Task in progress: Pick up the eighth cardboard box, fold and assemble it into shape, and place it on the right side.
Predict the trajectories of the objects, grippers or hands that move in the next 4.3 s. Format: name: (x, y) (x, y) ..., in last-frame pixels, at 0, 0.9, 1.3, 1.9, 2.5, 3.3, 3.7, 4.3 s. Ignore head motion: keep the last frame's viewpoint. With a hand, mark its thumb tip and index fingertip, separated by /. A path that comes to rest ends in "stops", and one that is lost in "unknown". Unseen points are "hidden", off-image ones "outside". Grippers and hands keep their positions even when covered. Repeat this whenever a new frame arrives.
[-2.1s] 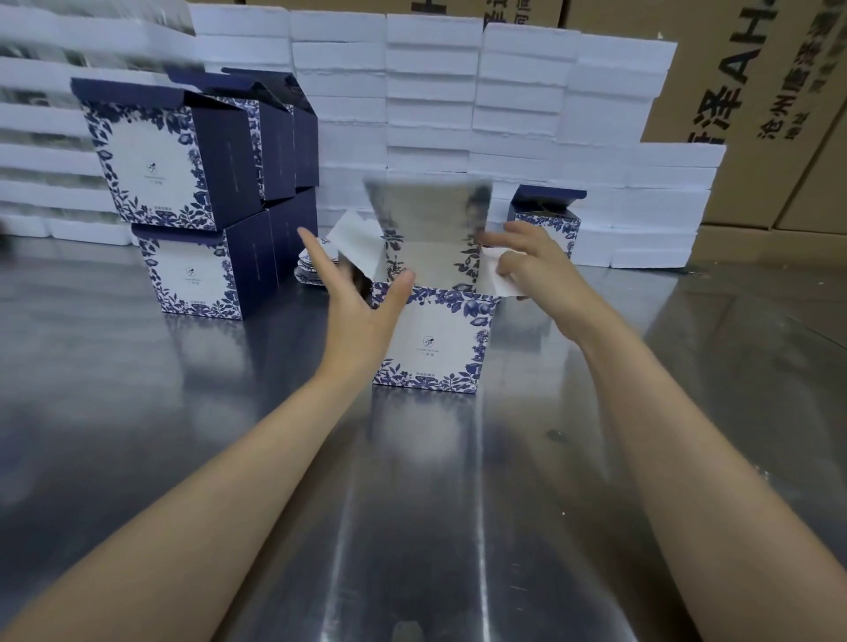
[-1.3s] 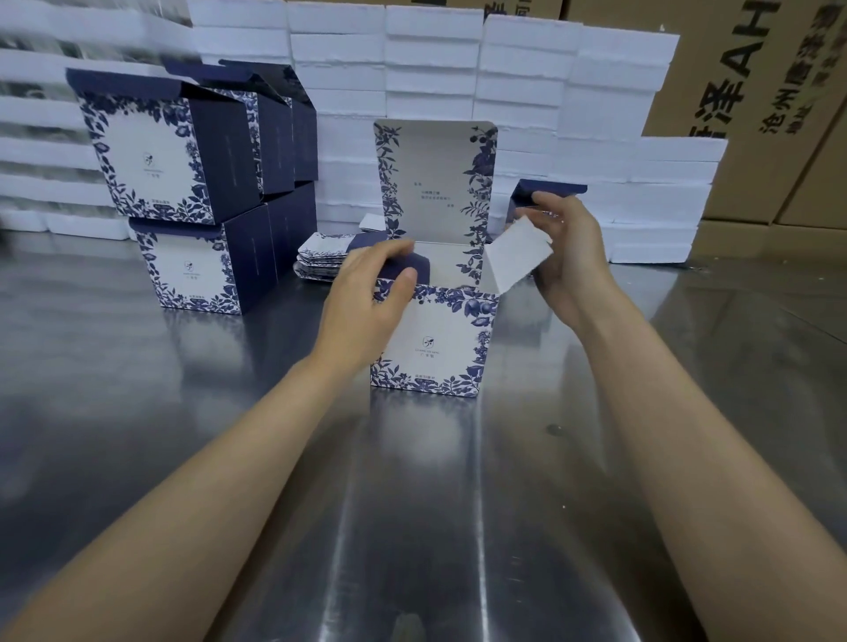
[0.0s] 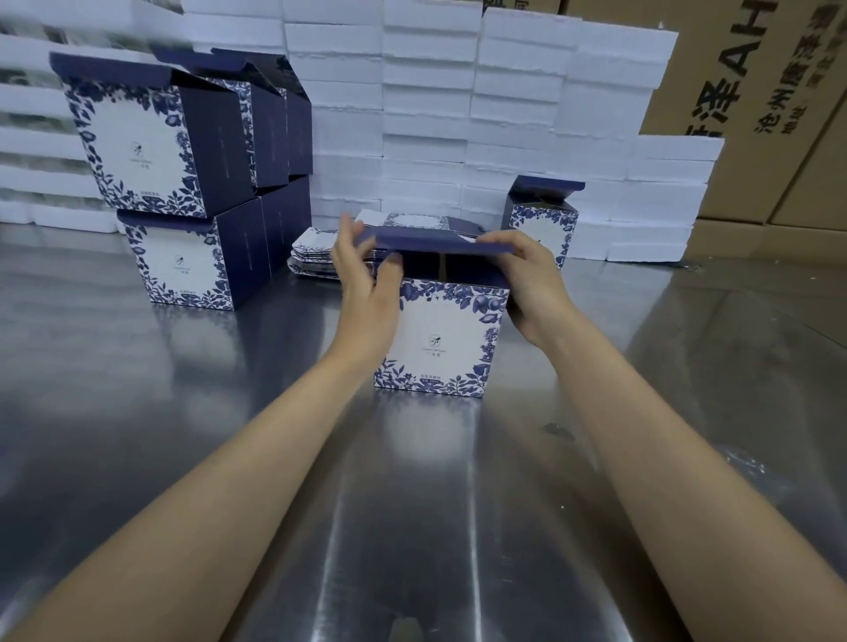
navy and white floral cardboard box: (437, 318) (436, 317) (435, 319) (429, 321) (426, 314) (427, 313) (426, 309) (439, 281)
left hand: (387, 257)/(355, 212) (397, 235)/(404, 243) (426, 262)/(421, 247) (422, 231)/(423, 224) (407, 233)/(406, 230) (372, 218)/(388, 203) (384, 222)/(391, 213) (418, 281)/(390, 198)
right hand: (486, 256)/(477, 239) (460, 250)/(457, 258) (449, 271)/(443, 253) (443, 240)/(435, 229) (460, 239)/(455, 233) (472, 216)/(469, 242) (463, 230)/(449, 252) (456, 259)/(471, 202)

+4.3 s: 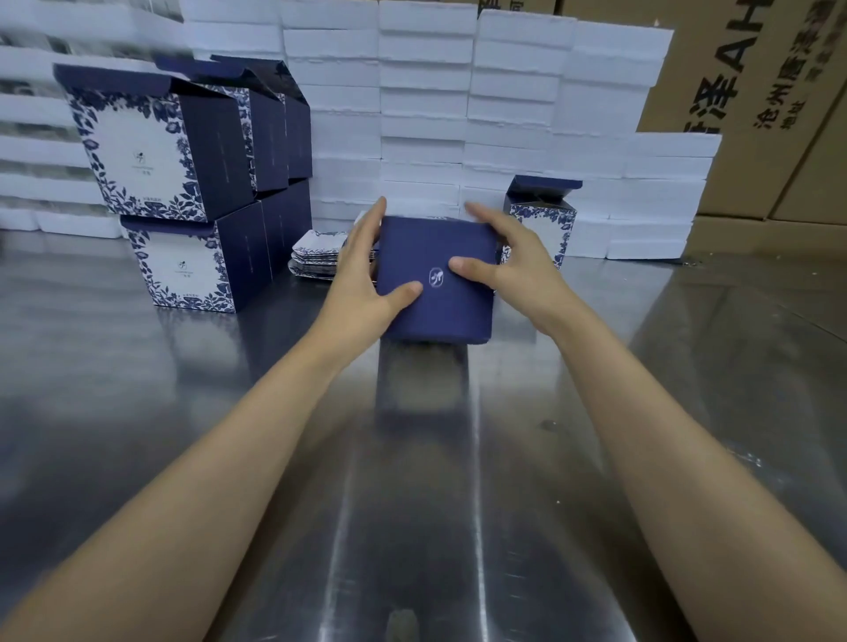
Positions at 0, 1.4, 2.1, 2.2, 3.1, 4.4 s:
navy and white floral cardboard box: (435, 281) (431, 302) (430, 301) (431, 302) (420, 301) (411, 285)
left hand: (414, 281)/(386, 200) (405, 282)/(378, 252) (421, 259)/(391, 242) (422, 255)/(391, 245) (386, 259)/(399, 259) (354, 230)/(347, 211)
right hand: (452, 258)/(466, 202) (461, 260)/(465, 247) (435, 250)/(463, 240) (434, 250)/(461, 242) (462, 261)/(453, 248) (476, 239)/(453, 225)

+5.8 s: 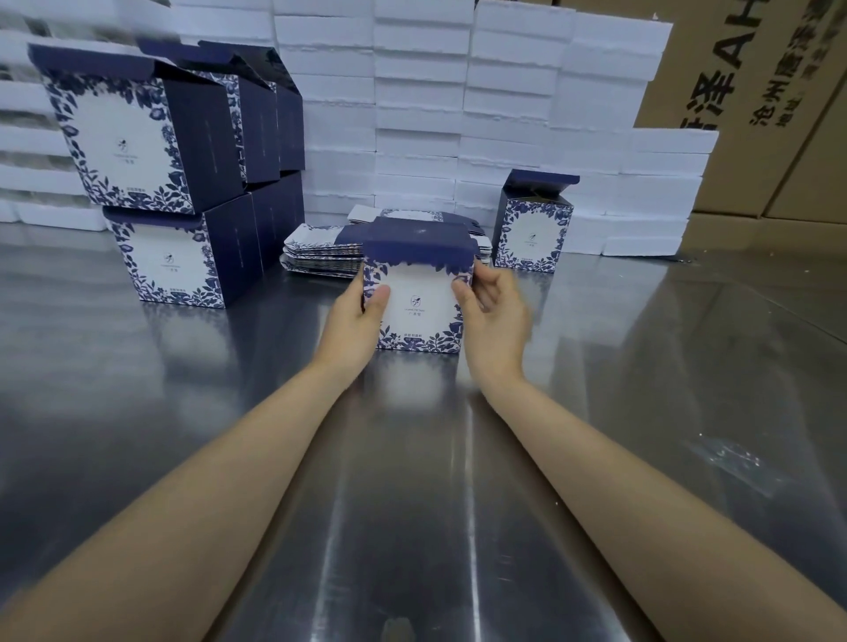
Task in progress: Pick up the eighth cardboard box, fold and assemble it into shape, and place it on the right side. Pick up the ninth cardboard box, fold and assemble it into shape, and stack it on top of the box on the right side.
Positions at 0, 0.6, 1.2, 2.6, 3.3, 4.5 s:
navy and white floral cardboard box: (417, 291) (533, 294) (552, 268) (541, 237) (552, 248) (552, 248)
navy and white floral cardboard box: hidden (395, 235) (395, 235) (395, 235) (391, 233) (428, 245)
left hand: (383, 284)/(380, 261) (408, 331)/(422, 312) (405, 331)/(424, 330) (405, 330)/(430, 337) (405, 329)/(429, 335) (335, 284)/(346, 262)
right hand: (459, 284)/(466, 271) (444, 303)/(427, 284) (553, 278)/(574, 256) (530, 275)/(526, 256) (450, 281)/(443, 246) (507, 321)/(508, 261)

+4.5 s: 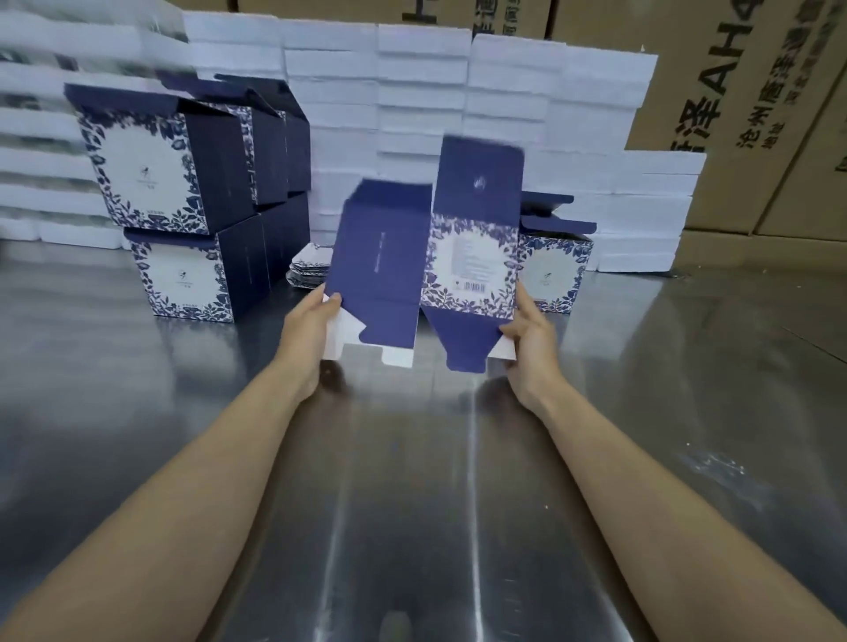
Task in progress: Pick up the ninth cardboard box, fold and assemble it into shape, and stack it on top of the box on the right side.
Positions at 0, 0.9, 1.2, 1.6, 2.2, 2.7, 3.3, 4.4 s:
navy and white floral cardboard box: (426, 265) (403, 306) (408, 359) (414, 368) (413, 368) (426, 320) (443, 287) (416, 289)
left hand: (339, 300)/(350, 280) (351, 285)/(404, 301) (319, 294)/(332, 298) (421, 345)/(407, 329) (389, 349)/(339, 326) (338, 283)/(352, 272) (373, 271)/(374, 265) (349, 282)/(373, 291)
right hand: (503, 335)/(503, 278) (439, 313)/(451, 265) (407, 364)/(412, 338) (421, 357)/(421, 346) (439, 346)/(469, 325) (493, 301)/(472, 303) (481, 303)/(488, 319) (482, 298)/(467, 304)

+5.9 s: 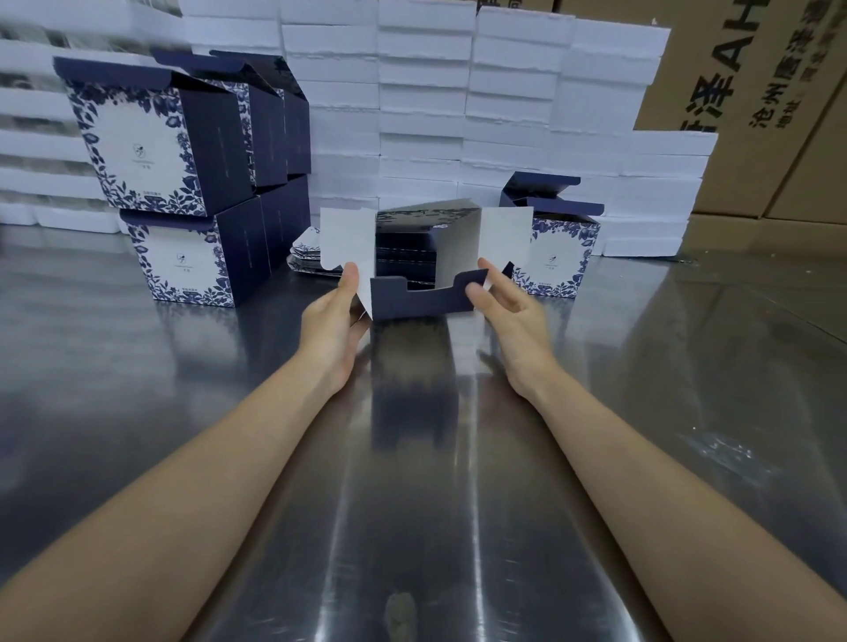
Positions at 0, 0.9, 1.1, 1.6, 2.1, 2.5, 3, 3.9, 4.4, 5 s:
navy and white floral cardboard box: (423, 262) (424, 265) (423, 264) (437, 262) (419, 272) (413, 278) (411, 281) (427, 283) (430, 282) (439, 285)
left hand: (355, 267)/(380, 285) (378, 280)/(378, 280) (378, 285)/(369, 272) (408, 303)/(399, 237) (402, 278)/(395, 257) (372, 264)/(381, 240) (396, 270)/(383, 215) (397, 293)/(390, 261) (402, 301)/(397, 262) (416, 323)/(402, 264)
right hand: (459, 288)/(473, 265) (474, 288)/(484, 258) (474, 289)/(484, 257) (477, 295)/(500, 248) (476, 308)/(478, 245) (466, 313)/(443, 258) (470, 304)/(455, 306) (459, 293)/(470, 259) (474, 286)/(462, 259) (447, 307)/(476, 257)

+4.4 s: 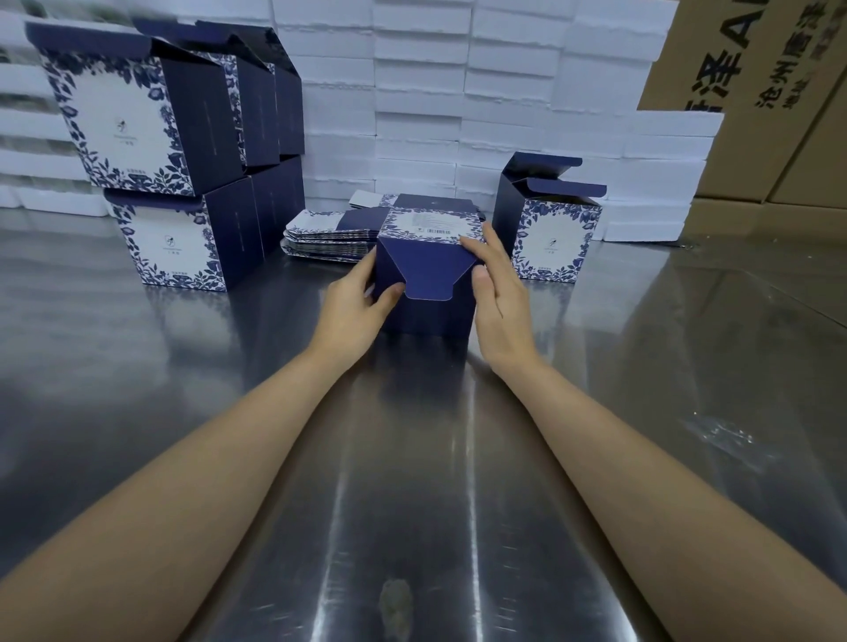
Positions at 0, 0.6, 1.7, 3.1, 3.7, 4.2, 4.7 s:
navy and white floral cardboard box: (427, 265) (436, 268) (425, 275) (437, 257) (434, 245) (441, 249) (431, 237)
left hand: (399, 284)/(393, 244) (412, 307)/(399, 246) (411, 281)/(377, 260) (360, 253)/(382, 247) (382, 252)/(400, 246) (405, 299)/(395, 241) (357, 251)/(380, 268)
right hand: (473, 268)/(460, 240) (445, 291)/(475, 239) (442, 284)/(461, 244) (496, 266)/(502, 237) (482, 255)/(490, 249) (469, 281)/(460, 250) (504, 255)/(493, 254)

